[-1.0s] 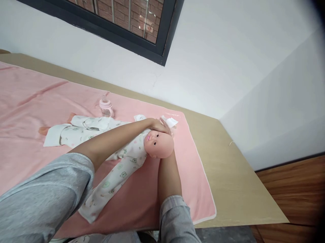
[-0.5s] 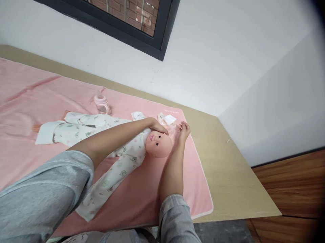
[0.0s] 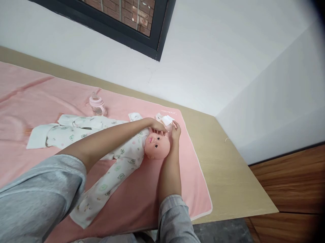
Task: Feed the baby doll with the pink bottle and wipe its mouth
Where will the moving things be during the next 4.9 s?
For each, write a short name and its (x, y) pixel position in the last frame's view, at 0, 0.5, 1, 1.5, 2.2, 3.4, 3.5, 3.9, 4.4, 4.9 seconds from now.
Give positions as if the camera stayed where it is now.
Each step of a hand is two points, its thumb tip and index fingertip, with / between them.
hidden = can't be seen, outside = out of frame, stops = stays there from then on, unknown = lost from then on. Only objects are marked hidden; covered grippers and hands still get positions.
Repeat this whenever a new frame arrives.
white wipe: (168, 120) (169, 119) (160, 117) (143, 129) (144, 125) (144, 138) (145, 140) (147, 142) (147, 141) (149, 138)
left hand: (168, 133)/(164, 136) (159, 118)/(159, 121) (148, 116)/(150, 114) (144, 128)/(147, 119) (142, 128)/(142, 129) (145, 137)/(146, 138) (146, 138)/(147, 140) (145, 140)/(147, 143) (144, 137)/(141, 142) (146, 133)/(147, 138)
right hand: (173, 125)/(173, 121) (173, 123)/(173, 119) (165, 119)/(165, 113) (146, 126)/(141, 116) (148, 120)/(149, 106) (155, 134)/(152, 126) (154, 134)/(151, 127) (156, 130)/(153, 126) stops

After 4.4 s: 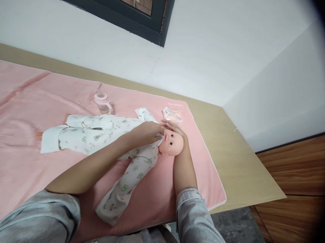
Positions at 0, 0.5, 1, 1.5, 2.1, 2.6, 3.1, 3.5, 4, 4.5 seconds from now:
white wipe: (160, 138) (162, 135) (164, 133) (166, 135) (164, 134) (161, 137) (161, 139) (161, 138) (161, 135) (164, 133)
left hand: (157, 135)/(156, 140) (159, 130)/(160, 135) (161, 130)/(164, 134) (161, 133)/(167, 138) (162, 131)/(167, 136) (158, 133)/(164, 137) (158, 137)/(156, 141) (157, 136)/(158, 140) (158, 133)/(161, 136) (162, 131)/(164, 134)

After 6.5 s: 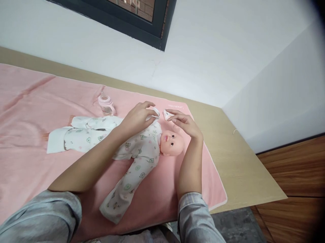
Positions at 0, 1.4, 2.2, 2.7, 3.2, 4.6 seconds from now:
pink baby bottle: (106, 105) (106, 105) (104, 102) (105, 100) (107, 97) (157, 111)
white wipe: (154, 112) (177, 108) (174, 115) (174, 115) (174, 115) hidden
clear bottle cap: hidden (178, 125) (178, 125) (179, 125) (179, 125) (167, 102)
left hand: (155, 117)/(158, 118) (108, 86)/(108, 82) (110, 105)/(97, 89) unknown
right hand: (173, 120)/(168, 121) (181, 116)/(181, 109) (181, 121)/(180, 120) unknown

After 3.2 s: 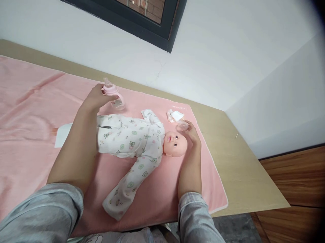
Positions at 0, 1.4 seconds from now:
pink baby bottle: (114, 96) (164, 111)
clear bottle cap: (183, 126) (175, 104)
left hand: (122, 95)/(113, 88) (166, 119)/(164, 97)
right hand: (180, 129)/(184, 120) (160, 114)/(186, 88)

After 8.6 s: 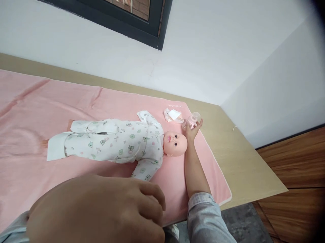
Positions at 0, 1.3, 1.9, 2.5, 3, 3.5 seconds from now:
pink baby bottle: (191, 124) (161, 117) (158, 117) (113, 99) (104, 106) (103, 109)
clear bottle cap: (196, 117) (167, 107) (174, 111) (192, 120) (186, 128) (186, 129)
left hand: outside (162, 123)/(164, 103) (157, 124)/(163, 109) (121, 105)/(112, 90) (116, 114)/(101, 102) (114, 116)/(104, 102)
right hand: (187, 122)/(201, 119) (154, 120)/(165, 105) (169, 114)/(182, 98) (189, 119)/(196, 116) (189, 123)/(193, 123) (192, 123)/(193, 123)

